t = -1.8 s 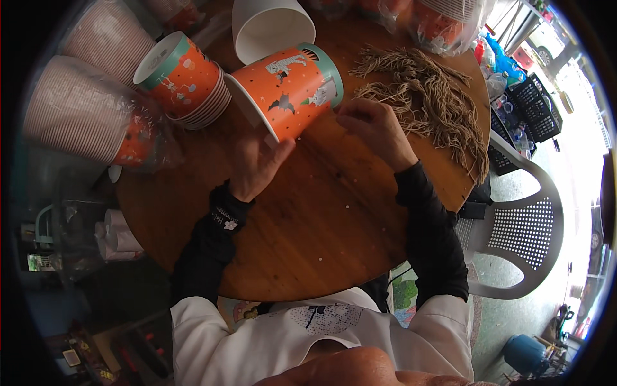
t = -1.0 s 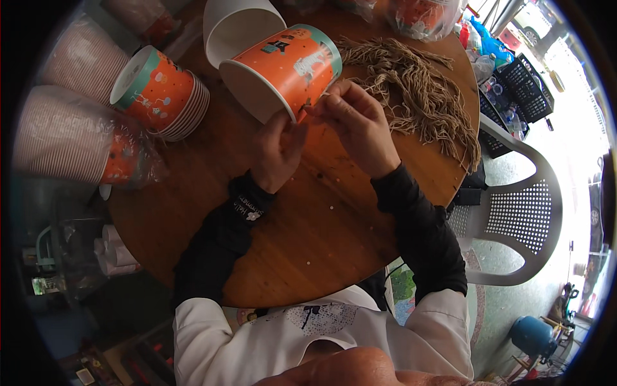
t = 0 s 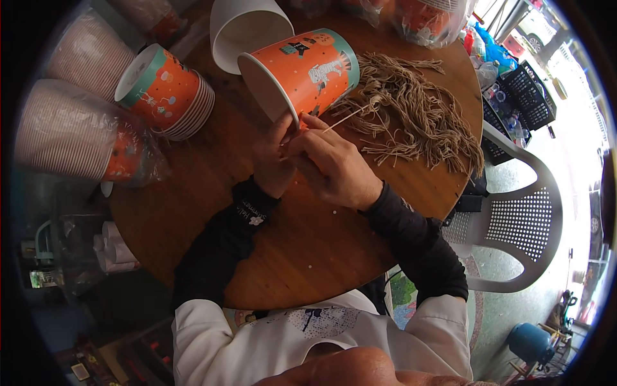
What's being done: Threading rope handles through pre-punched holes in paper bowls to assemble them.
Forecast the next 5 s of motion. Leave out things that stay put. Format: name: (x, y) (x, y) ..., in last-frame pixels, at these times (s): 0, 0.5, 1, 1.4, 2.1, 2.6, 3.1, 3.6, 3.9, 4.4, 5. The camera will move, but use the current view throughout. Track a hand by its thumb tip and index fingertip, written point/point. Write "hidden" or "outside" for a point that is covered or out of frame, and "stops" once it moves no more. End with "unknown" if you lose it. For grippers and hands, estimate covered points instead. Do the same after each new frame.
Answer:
orange printed paper bowl: (300, 76) (304, 75) (310, 76) (309, 74) (308, 74) (298, 76) (290, 72) (243, 88) (233, 114) (249, 118) (251, 119)
single tan rope handle: (339, 122) (339, 117) (311, 118) (310, 117) (313, 116) (316, 119) (309, 118) (303, 133) (304, 118) (315, 144) (316, 149)
left hand: (303, 137)/(299, 107) (298, 136)/(301, 120) (300, 131)/(299, 117) (300, 124)/(291, 102) (308, 126)/(306, 111) (307, 122)/(309, 116) (302, 118)/(304, 108) (296, 138)/(298, 136) (293, 117)/(294, 107) (308, 128)/(307, 119) (314, 134)/(315, 124)
right hand: (303, 159)/(295, 153) (314, 148)/(310, 140) (322, 120)/(323, 116) (320, 120)/(322, 118) (322, 119)/(326, 116) (321, 121)/(323, 116) (317, 122)/(319, 111) (307, 131)/(302, 115) (305, 144)/(301, 125) (321, 122)/(320, 117) (320, 143)/(320, 122)

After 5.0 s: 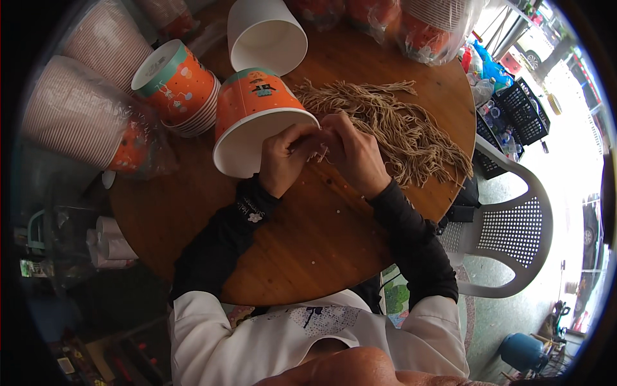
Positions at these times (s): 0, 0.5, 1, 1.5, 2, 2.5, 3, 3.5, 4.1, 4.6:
orange printed paper bowl: (263, 120) (255, 114) (247, 119) (241, 120) (249, 121) (264, 98) (278, 98) (273, 94) (276, 95) (284, 94)
single tan rope handle: (321, 151) (327, 126) (319, 118) (316, 120) (317, 129) (314, 157) (323, 152) (331, 129) (322, 160) (334, 153)
pile of tan ropes: (397, 126) (418, 122) (416, 97) stops
left hand: (319, 137)/(321, 129) (307, 135)/(308, 136) (294, 123)/(296, 123) (303, 124)/(302, 121) (314, 131)/(318, 130) (304, 119)/(310, 126) (315, 127)/(317, 134) (308, 127)/(306, 121) (320, 139)/(317, 133) (311, 131)/(317, 132)
right hand: (325, 146)/(326, 126) (364, 104)/(359, 92) (332, 123)/(323, 109) (329, 124)/(328, 115) (329, 128)/(324, 119) (325, 133)/(325, 113) (330, 128)/(338, 125) (353, 119)/(361, 126) (319, 126)/(329, 132) (331, 120)/(333, 121)

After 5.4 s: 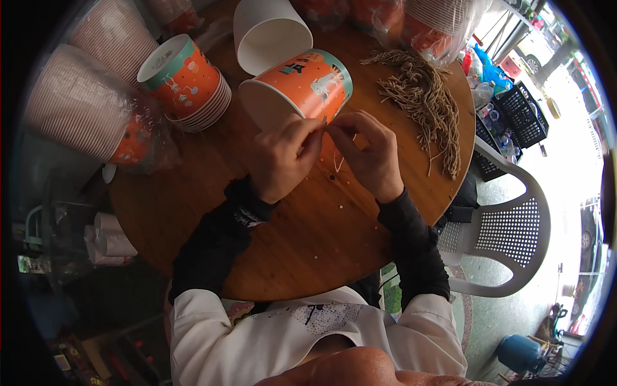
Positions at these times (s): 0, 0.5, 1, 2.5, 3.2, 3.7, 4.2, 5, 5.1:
orange printed paper bowl: (297, 91) (326, 95) (333, 94) (351, 91) (228, 134) (308, 179) (287, 163) (304, 131) (304, 131)
single tan rope handle: (336, 159) (330, 156) (339, 150) (369, 116) (300, 107) (331, 147) (339, 165) (358, 74) (346, 93)
left hand: (317, 128)/(320, 122) (314, 120)/(314, 130) (321, 123)/(327, 127) (340, 122)/(343, 118) (224, 147)/(229, 141) (265, 217)/(266, 218) (232, 185)/(237, 188) (303, 111)/(310, 108) (337, 112)/(338, 121)
right hand: (335, 133)/(337, 124) (334, 133)/(332, 120) (344, 124)/(344, 116) (398, 88)/(405, 66) (383, 38)/(364, 28) (340, 127)/(320, 106) (405, 160)/(403, 149) (391, 59)/(381, 67) (379, 53)/(367, 62)

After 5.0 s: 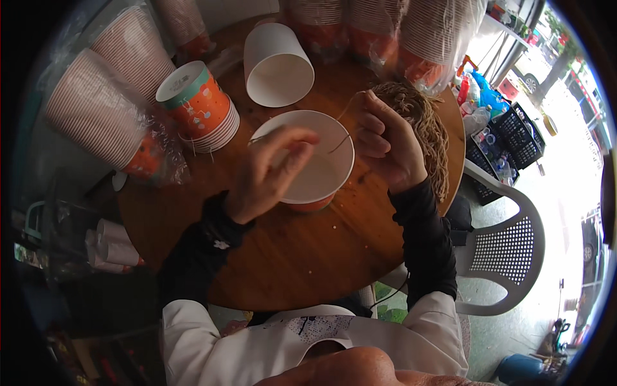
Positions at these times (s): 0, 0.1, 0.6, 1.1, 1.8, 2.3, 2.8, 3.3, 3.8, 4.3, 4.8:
orange printed paper bowl: (303, 160) (303, 160) (303, 160) (303, 160) (303, 160) (303, 160) (299, 143) (308, 151) (283, 143) (278, 140) (282, 136)
single tan rope handle: (347, 108) (337, 125) (343, 127) (339, 117) (334, 128) (329, 131) (376, 122) (324, 153) (335, 145) (324, 150) (314, 147)
left hand: (301, 139)/(307, 137) (328, 141)/(330, 148) (345, 122)/(331, 128) (334, 106)/(325, 125) (327, 123)/(319, 124) (322, 129)/(319, 124) (322, 169)/(320, 152) (284, 160)/(285, 146) (285, 161)/(287, 143) (293, 158)/(298, 145) (300, 163)/(305, 153)
right hand: (374, 94)/(365, 102) (364, 90)/(354, 98) (368, 100)/(359, 97) (353, 123)/(353, 124) (342, 129)/(342, 125) (339, 134)/(337, 133) (426, 107)/(422, 104) (335, 162)/(336, 158) (345, 156)/(340, 152) (335, 160)/(329, 158) (324, 153)/(321, 153)

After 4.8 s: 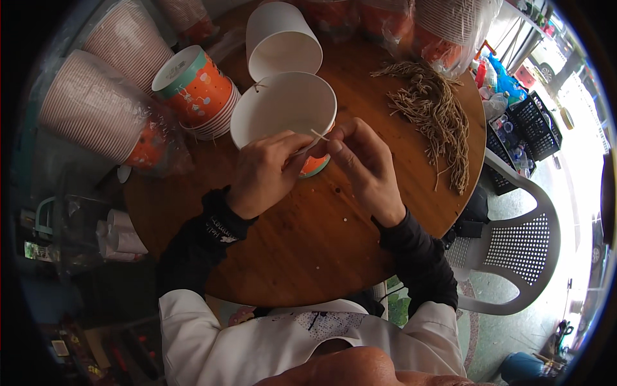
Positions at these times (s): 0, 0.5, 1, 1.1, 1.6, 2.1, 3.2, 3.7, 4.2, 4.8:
orange printed paper bowl: (284, 123) (291, 107) (296, 106) (296, 105) (297, 108) (299, 107) (283, 125) (286, 126) (281, 120) (289, 125)
single tan rope handle: (320, 136) (333, 138) (337, 135) (337, 135) (333, 138) (334, 125) (319, 133) (300, 149) (331, 109) (309, 121)
left hand: (306, 153)/(311, 141) (312, 144)/(305, 138) (314, 144)/(307, 138) (315, 144)/(307, 137) (315, 144)/(308, 135) (315, 140)/(316, 137) (307, 127)/(308, 129) (294, 140)/(298, 136) (292, 145)/(292, 136) (295, 140)/(298, 139)
right hand: (331, 143)/(329, 143) (340, 147)/(333, 144) (338, 146)/(332, 141) (339, 145)/(333, 141) (339, 143)/(333, 142) (333, 134)/(332, 137) (336, 137)/(336, 128) (313, 147)/(313, 139) (301, 149)/(299, 139) (317, 143)/(307, 135)

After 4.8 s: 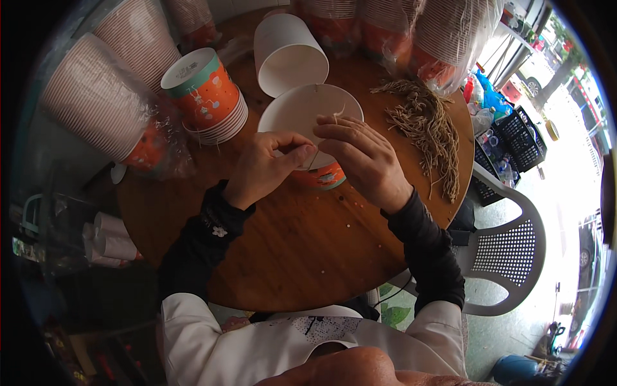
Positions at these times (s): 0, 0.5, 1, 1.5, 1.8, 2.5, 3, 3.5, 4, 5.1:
orange printed paper bowl: (311, 133) (320, 143) stops
single tan rope handle: (326, 130) (326, 150) (329, 154) (326, 156) (328, 149) (327, 117) (331, 128) (328, 132) (333, 124) (341, 132)
left hand: (311, 148)/(311, 147) (319, 166)/(323, 164) (320, 170)/(322, 166) (316, 159)/(317, 158) (312, 157)/(314, 149) (321, 161)/(319, 134) (312, 152)/(315, 137) (309, 151)/(310, 141) (308, 154)/(313, 146) (311, 162)/(313, 158)
right hand: (334, 152)/(327, 143) (343, 168)/(336, 151) (339, 161)/(338, 152) (349, 157)/(349, 152) (353, 153)/(357, 144) (318, 156)/(324, 151) (326, 157)/(327, 145) (328, 161)/(331, 155) (330, 156)/(332, 150) (336, 153)/(338, 147)

